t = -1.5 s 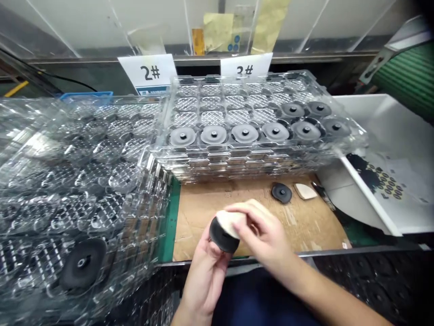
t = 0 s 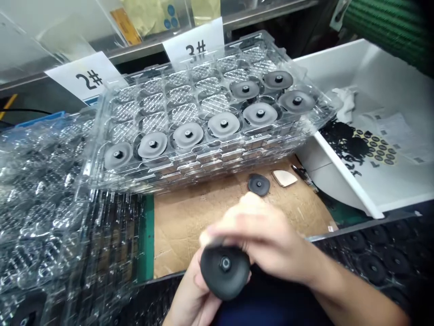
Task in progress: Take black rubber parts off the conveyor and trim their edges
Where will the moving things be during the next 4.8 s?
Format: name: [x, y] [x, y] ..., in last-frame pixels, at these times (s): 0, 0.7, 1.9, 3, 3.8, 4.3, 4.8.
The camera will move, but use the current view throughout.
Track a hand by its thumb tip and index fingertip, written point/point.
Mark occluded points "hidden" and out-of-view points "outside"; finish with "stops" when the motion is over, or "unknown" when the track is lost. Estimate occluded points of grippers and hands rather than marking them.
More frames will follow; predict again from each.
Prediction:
black rubber disc part: [225, 266] [204, 249] [189, 266] [206, 243] [201, 225] [185, 243] [189, 238]
cream wedge-shaped sponge: [206, 238] [236, 207] [166, 250] hidden [178, 237] [201, 239] [188, 234]
left hand: [213, 274]/[224, 239] [183, 262]/[202, 230] [188, 265]/[192, 233] [198, 244]/[214, 209] [194, 236]/[197, 210] [173, 264]/[183, 219] unknown
right hand: [231, 237]/[213, 239] [239, 213]/[233, 201] [185, 274]/[170, 263] [202, 228]/[184, 232] [198, 241]/[182, 226] [208, 246]/[189, 240] [202, 233]/[180, 237]

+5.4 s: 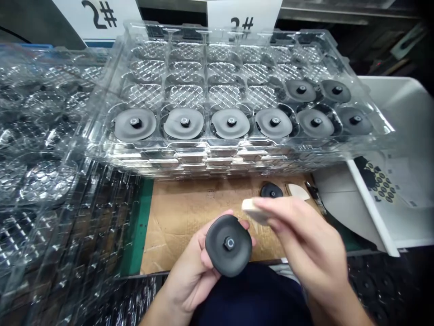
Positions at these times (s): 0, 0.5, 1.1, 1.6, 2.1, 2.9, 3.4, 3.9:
black rubber disc part: [229, 244] [223, 252] [224, 237] [232, 255] [216, 271] [195, 294] outside [237, 306]
cream wedge-shaped sponge: [256, 210] [234, 238] [213, 249] [252, 246] [238, 268] [212, 309] [227, 230] [227, 226]
left hand: [226, 254]/[236, 217] [221, 260]/[227, 221] [224, 252]/[218, 215] [230, 279]/[228, 223] [225, 269]/[229, 235] [179, 314]/[185, 252] outside/[205, 298] outside
right hand: [261, 225]/[243, 211] [246, 260]/[220, 245] [244, 276]/[219, 261] [260, 263]/[238, 248] [226, 262]/[201, 264] outside [239, 244]/[228, 231] [264, 274]/[251, 265]

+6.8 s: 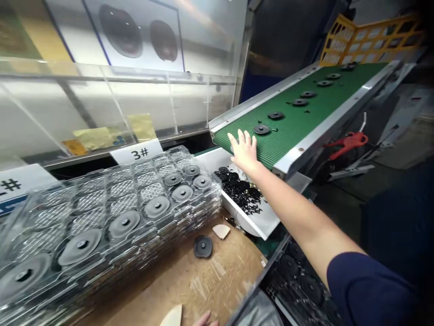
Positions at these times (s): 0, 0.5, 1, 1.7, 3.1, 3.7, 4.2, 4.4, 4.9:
black rubber disc part: hidden [201, 296] outside outside outside outside outside outside [128, 320]
cream wedge-shaped sponge: [172, 317] [172, 317] [172, 317] outside outside outside outside outside [188, 293]
right hand: [228, 146]/[231, 134] [185, 313]/[187, 293] outside/[152, 310] outside outside outside outside outside [183, 284]/[179, 281]

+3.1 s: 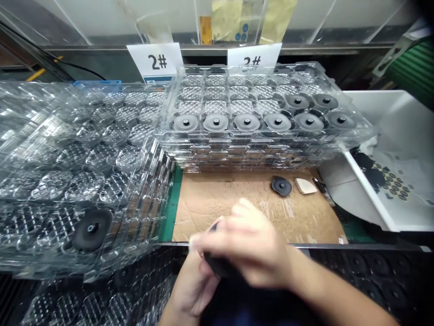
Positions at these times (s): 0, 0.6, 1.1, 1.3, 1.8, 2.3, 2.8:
black rubber disc part: [219, 258] [224, 226] [227, 218] [236, 223] [244, 187] [246, 182] hidden
cream wedge-shaped sponge: [195, 242] [252, 210] [217, 230] [253, 224] [267, 204] [251, 176] [224, 186]
left hand: [214, 262]/[227, 224] [213, 231]/[218, 208] [230, 227]/[230, 210] [234, 221]/[233, 202] [234, 185]/[242, 177] [240, 180]/[244, 175] unknown
right hand: [223, 242]/[201, 236] [252, 210]/[243, 201] [238, 235]/[220, 225] [264, 225]/[248, 217] [270, 197]/[263, 192] [259, 171]/[244, 173] [253, 188]/[235, 189]

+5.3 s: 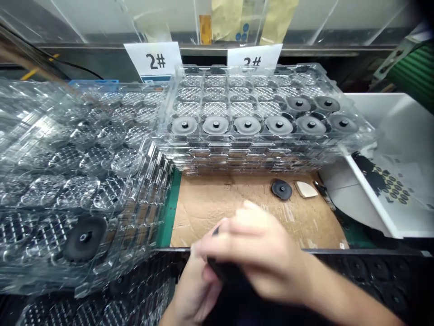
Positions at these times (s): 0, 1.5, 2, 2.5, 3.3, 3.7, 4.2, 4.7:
black rubber disc part: hidden [256, 255] [273, 251] [260, 252] [248, 248] [248, 235] [245, 240] [242, 244]
cream wedge-shaped sponge: hidden [243, 236] [298, 232] [255, 230] [261, 238] [243, 245] [254, 225] [232, 212]
right hand: [228, 249]/[207, 245] [272, 246]/[247, 249] [298, 235]/[286, 225] [290, 246]/[269, 233] [286, 244]/[273, 223] [272, 260]/[250, 244] [269, 246]/[244, 243] [245, 233]/[225, 226]

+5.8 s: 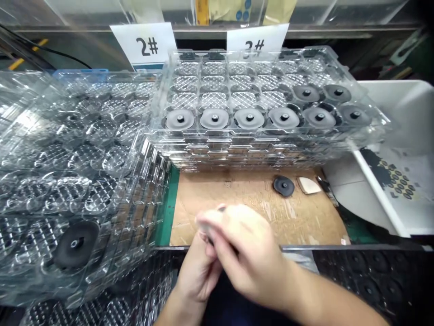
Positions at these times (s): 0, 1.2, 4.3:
black rubber disc part: [211, 240] [244, 254] hidden
cream wedge-shaped sponge: [205, 226] [241, 211] [241, 211]
left hand: [216, 242]/[221, 215] [216, 254]/[241, 220] unknown
right hand: [225, 242]/[206, 233] [263, 229]/[250, 227] outside

